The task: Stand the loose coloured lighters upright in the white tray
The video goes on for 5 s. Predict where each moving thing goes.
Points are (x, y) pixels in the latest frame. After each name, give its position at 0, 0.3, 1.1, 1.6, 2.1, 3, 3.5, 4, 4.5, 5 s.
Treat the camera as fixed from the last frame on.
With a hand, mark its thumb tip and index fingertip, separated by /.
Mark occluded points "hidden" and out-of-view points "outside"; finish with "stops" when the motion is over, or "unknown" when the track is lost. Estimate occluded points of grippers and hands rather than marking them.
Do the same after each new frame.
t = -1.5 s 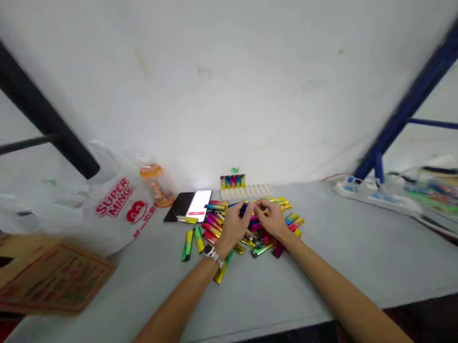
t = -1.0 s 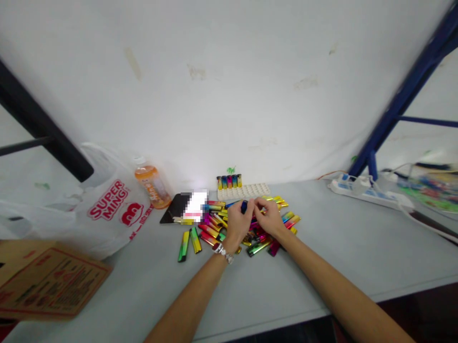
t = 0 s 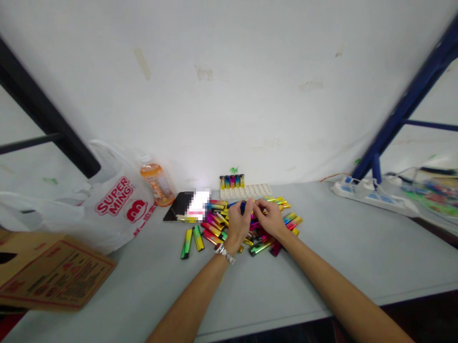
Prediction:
blue and gold lighter: (243, 207) (242, 207) (242, 207) (247, 212) (256, 186) (246, 180) stops
left hand: (251, 199)/(248, 214) (249, 200)/(248, 213) (247, 199)/(249, 215) (238, 197)/(250, 215) (225, 190)/(234, 195) (235, 198)/(238, 210) (233, 199)/(237, 210) (232, 199)/(236, 210) (220, 196)/(224, 200) (219, 198)/(222, 201)
right hand: (252, 205)/(253, 214) (252, 206)/(254, 215) (252, 205)/(250, 211) (246, 217)/(240, 212) (260, 183)/(260, 181) (246, 176)/(247, 175) (245, 176)/(246, 176) (247, 178)/(247, 176) (241, 200)/(238, 197) (240, 206)/(236, 203)

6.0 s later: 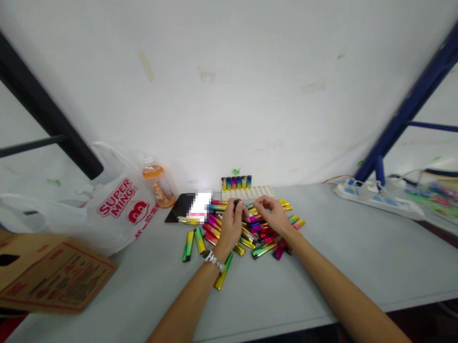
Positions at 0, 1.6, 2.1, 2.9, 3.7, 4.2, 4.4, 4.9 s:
blue and gold lighter: (237, 205) (239, 212) (241, 212) (243, 213) (259, 180) (255, 181) stops
left hand: (242, 203)/(245, 207) (233, 200)/(239, 215) (240, 205)/(242, 219) (238, 205)/(243, 219) (237, 203)/(246, 207) stops
right hand: (254, 203)/(255, 208) (250, 209)/(254, 218) (249, 210)/(254, 219) (246, 218)/(244, 209) (261, 179)/(261, 177) (257, 181)/(253, 179) (257, 179)/(254, 177) (259, 184)/(252, 176)

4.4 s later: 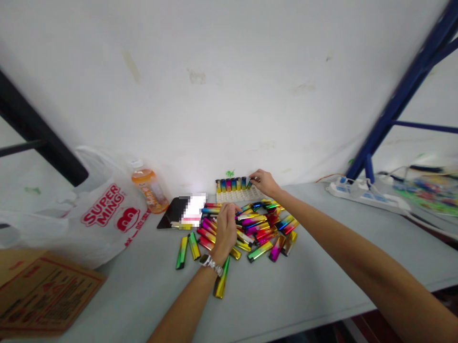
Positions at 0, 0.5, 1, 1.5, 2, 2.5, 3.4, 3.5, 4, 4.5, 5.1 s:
blue and gold lighter: hidden hidden (258, 199) (256, 199) (239, 205) (233, 210) (234, 214) (234, 213) (231, 216) (235, 214) (240, 212)
left hand: (232, 206)/(242, 212) (232, 205)/(242, 212) (233, 206)/(241, 214) (231, 205)/(239, 208) (232, 202)/(241, 202) (230, 201)/(242, 211) (233, 204)/(239, 220) (231, 203)/(238, 220) (226, 201)/(236, 217) (234, 208)/(238, 221) (233, 204)/(241, 223)
right hand: (252, 181)/(248, 179) (254, 185)/(247, 177) (262, 201)/(254, 196) (255, 204)/(254, 201) (235, 212)/(234, 212) (248, 208)/(243, 207) (248, 205)/(245, 220) (248, 205)/(245, 220) (248, 205)/(245, 220) (248, 205)/(245, 220) (238, 216)/(239, 212)

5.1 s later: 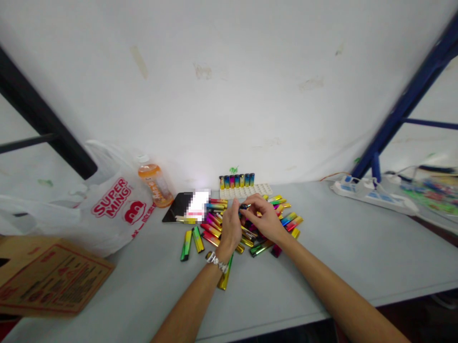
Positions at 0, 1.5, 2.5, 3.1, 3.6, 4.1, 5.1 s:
blue and gold lighter: (243, 208) (258, 178) stops
left hand: (237, 200)/(244, 218) (248, 205)/(249, 209) (247, 204)/(248, 210) (241, 206)/(244, 207) (234, 206)/(239, 205) (233, 206)/(239, 205) (244, 202)/(247, 205)
right hand: (242, 211)/(242, 207) (261, 177)/(257, 173) (264, 175)/(259, 174) (262, 180)/(255, 170) (253, 203)/(248, 201) (253, 206)/(247, 202) (252, 202)/(251, 203)

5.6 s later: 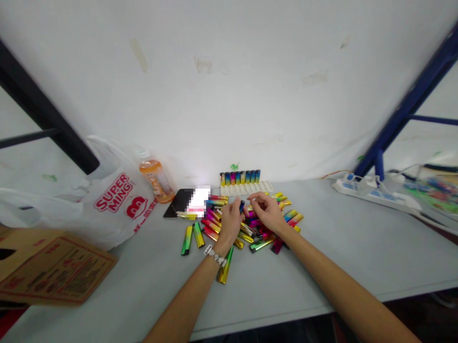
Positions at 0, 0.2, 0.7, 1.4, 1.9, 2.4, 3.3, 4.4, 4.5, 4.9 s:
blue and gold lighter: (241, 206) (241, 206) (239, 206) (241, 207) (241, 207) (256, 200) (264, 176) stops
right hand: (250, 202)/(248, 202) (250, 202)/(248, 203) (250, 204)/(247, 204) (249, 205)/(247, 205) (249, 207)/(246, 205) (256, 203)/(256, 200) (267, 174)/(263, 174) (265, 175)/(260, 173) (265, 174)/(260, 171) (270, 180)/(262, 170)

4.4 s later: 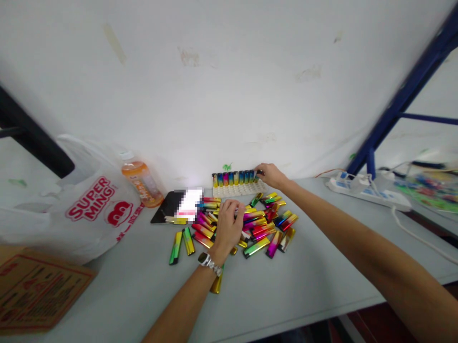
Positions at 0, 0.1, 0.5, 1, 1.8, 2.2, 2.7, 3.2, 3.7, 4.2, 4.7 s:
green and gold lighter: (255, 199) (255, 199) (255, 199) (255, 199) (246, 194) (238, 196) (235, 204) (237, 209) stops
left hand: (242, 205)/(245, 211) (242, 205)/(245, 211) (243, 206)/(245, 211) (244, 199)/(246, 203) (238, 195)/(239, 196) (242, 197)/(242, 196) (242, 198)/(242, 209) (245, 204)/(241, 217) stops
right hand: (259, 175)/(254, 174) (259, 175)/(253, 171) (264, 180)/(256, 170) (263, 185)/(257, 174) (248, 199)/(246, 195) (243, 206)/(242, 202) (249, 202)/(250, 209) (248, 204)/(250, 214) (248, 204)/(252, 215) (248, 204)/(251, 215) (248, 205)/(249, 213)

